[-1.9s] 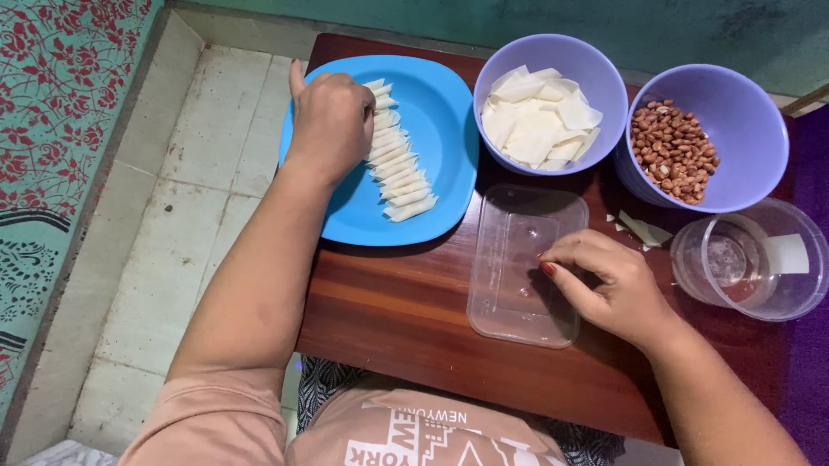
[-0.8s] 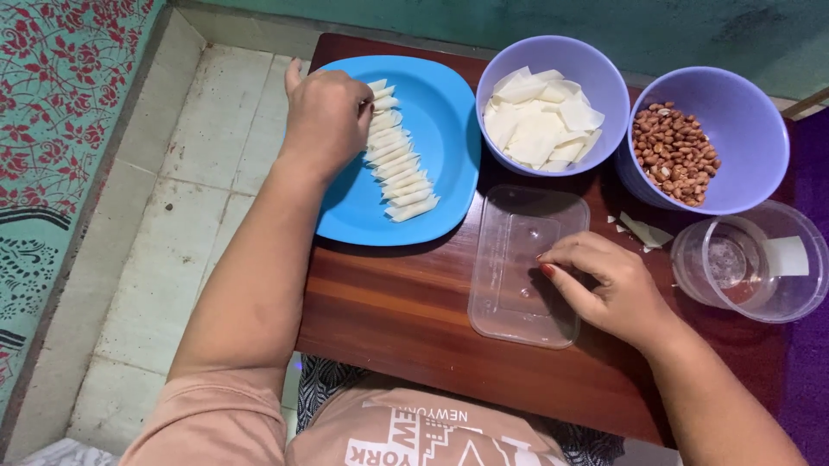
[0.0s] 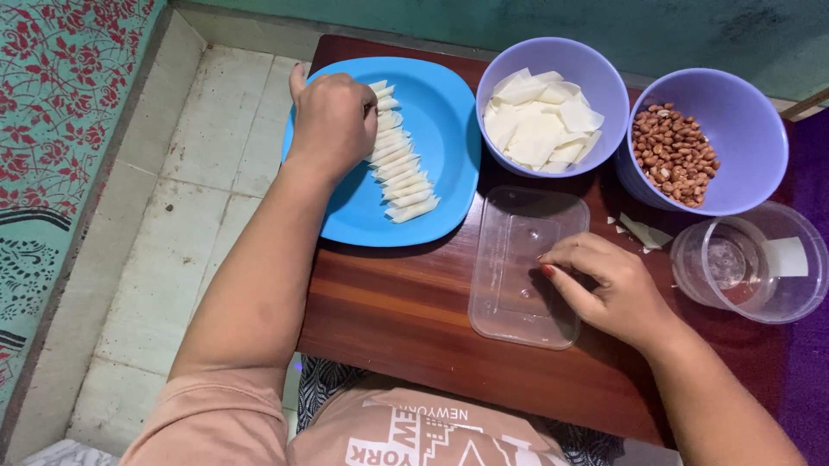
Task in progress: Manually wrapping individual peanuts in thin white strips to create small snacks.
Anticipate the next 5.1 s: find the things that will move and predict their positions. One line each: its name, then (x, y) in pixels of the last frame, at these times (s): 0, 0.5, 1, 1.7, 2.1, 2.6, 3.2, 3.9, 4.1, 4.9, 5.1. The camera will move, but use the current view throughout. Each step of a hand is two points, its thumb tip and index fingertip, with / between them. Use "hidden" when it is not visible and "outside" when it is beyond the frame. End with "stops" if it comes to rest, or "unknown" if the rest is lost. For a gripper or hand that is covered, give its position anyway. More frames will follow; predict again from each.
thin white wrapper sheet: hidden hidden hidden hidden (545, 225) (541, 257) (536, 265) (518, 273) (523, 270) (532, 277) (533, 280)
left hand: (366, 108)/(368, 107) (348, 89)/(349, 89) (444, 131)/(443, 128) (534, 78)/(525, 80) (536, 205)/(543, 210) (534, 257)/(538, 242) (514, 259)/(531, 259) (502, 263)/(506, 263) (499, 266)/(505, 265) (510, 289)/(539, 256) (519, 326)/(536, 260)
right hand: (554, 275)/(545, 262) (554, 276)/(545, 263) (551, 277)/(544, 265) (548, 280)/(542, 269) (561, 264)/(561, 236) (556, 276)/(556, 238) (561, 270)/(553, 253) (567, 272)/(539, 274) (567, 267)/(540, 269) (583, 249)/(551, 242) (581, 248)/(548, 244)

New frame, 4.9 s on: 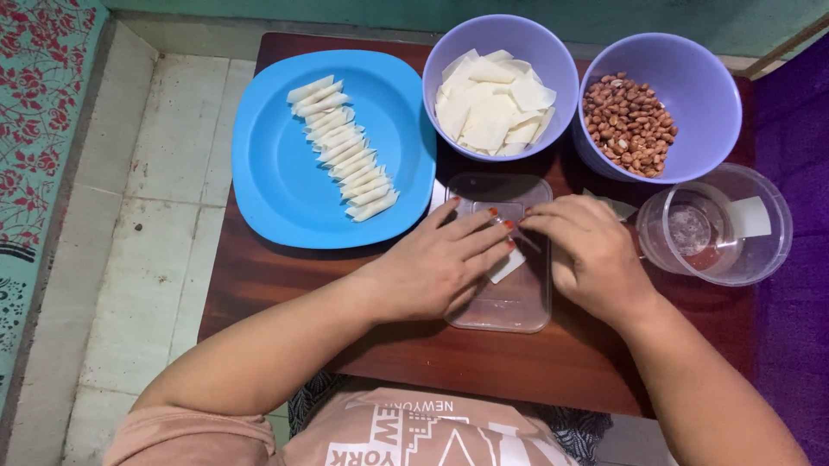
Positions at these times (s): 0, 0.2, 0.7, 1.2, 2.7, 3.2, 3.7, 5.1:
thin white wrapper sheet: (504, 261) (506, 264) (501, 261) (500, 254) (504, 237) (504, 237) (504, 237) (494, 239)
left hand: (484, 276)/(510, 239) (496, 312)/(509, 243) (496, 313)/(501, 237) (496, 305)/(494, 226) (494, 291)/(498, 232) (491, 289)/(493, 246) (486, 283)/(489, 238) (485, 267)/(483, 252)
right hand: (553, 228)/(521, 223) (551, 227)/(517, 226) (552, 231)/(518, 234) (556, 243)/(512, 235) (692, 200)/(683, 167) (662, 129)/(648, 113) (663, 129)/(647, 117) (503, 267)/(500, 256)

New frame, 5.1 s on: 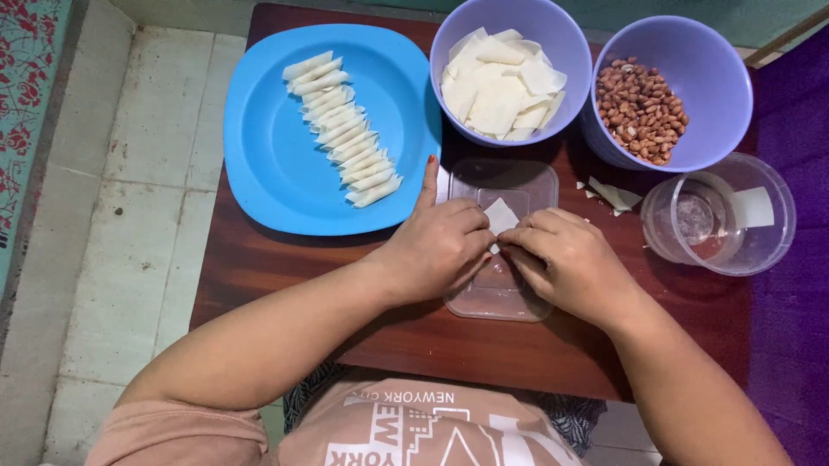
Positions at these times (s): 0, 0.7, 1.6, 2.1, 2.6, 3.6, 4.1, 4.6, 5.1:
left hand: (490, 250)/(487, 234) (491, 241)/(490, 234) (491, 235)/(490, 231) (496, 233)/(492, 230) (494, 237)/(492, 231) (493, 239)/(496, 231) (497, 235)/(494, 230) stops
right hand: (509, 250)/(506, 239) (511, 251)/(507, 240) (511, 245)/(507, 239) (509, 246)/(507, 238) (508, 246)/(508, 238) (509, 244)/(513, 237) (512, 244)/(513, 236) (523, 236)/(511, 228) (508, 248)/(512, 235)

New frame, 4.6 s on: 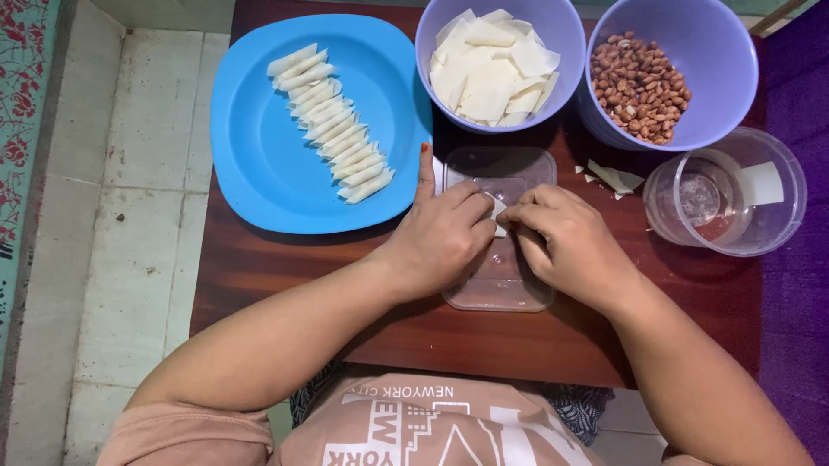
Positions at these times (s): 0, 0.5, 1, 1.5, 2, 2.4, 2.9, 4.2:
right hand: (519, 227)/(506, 219) (503, 239)/(508, 226) (504, 237)/(506, 227) (522, 228)/(505, 218) (523, 228)/(506, 219) (522, 227)/(507, 220) (525, 227)/(508, 215) (531, 225)/(506, 212)

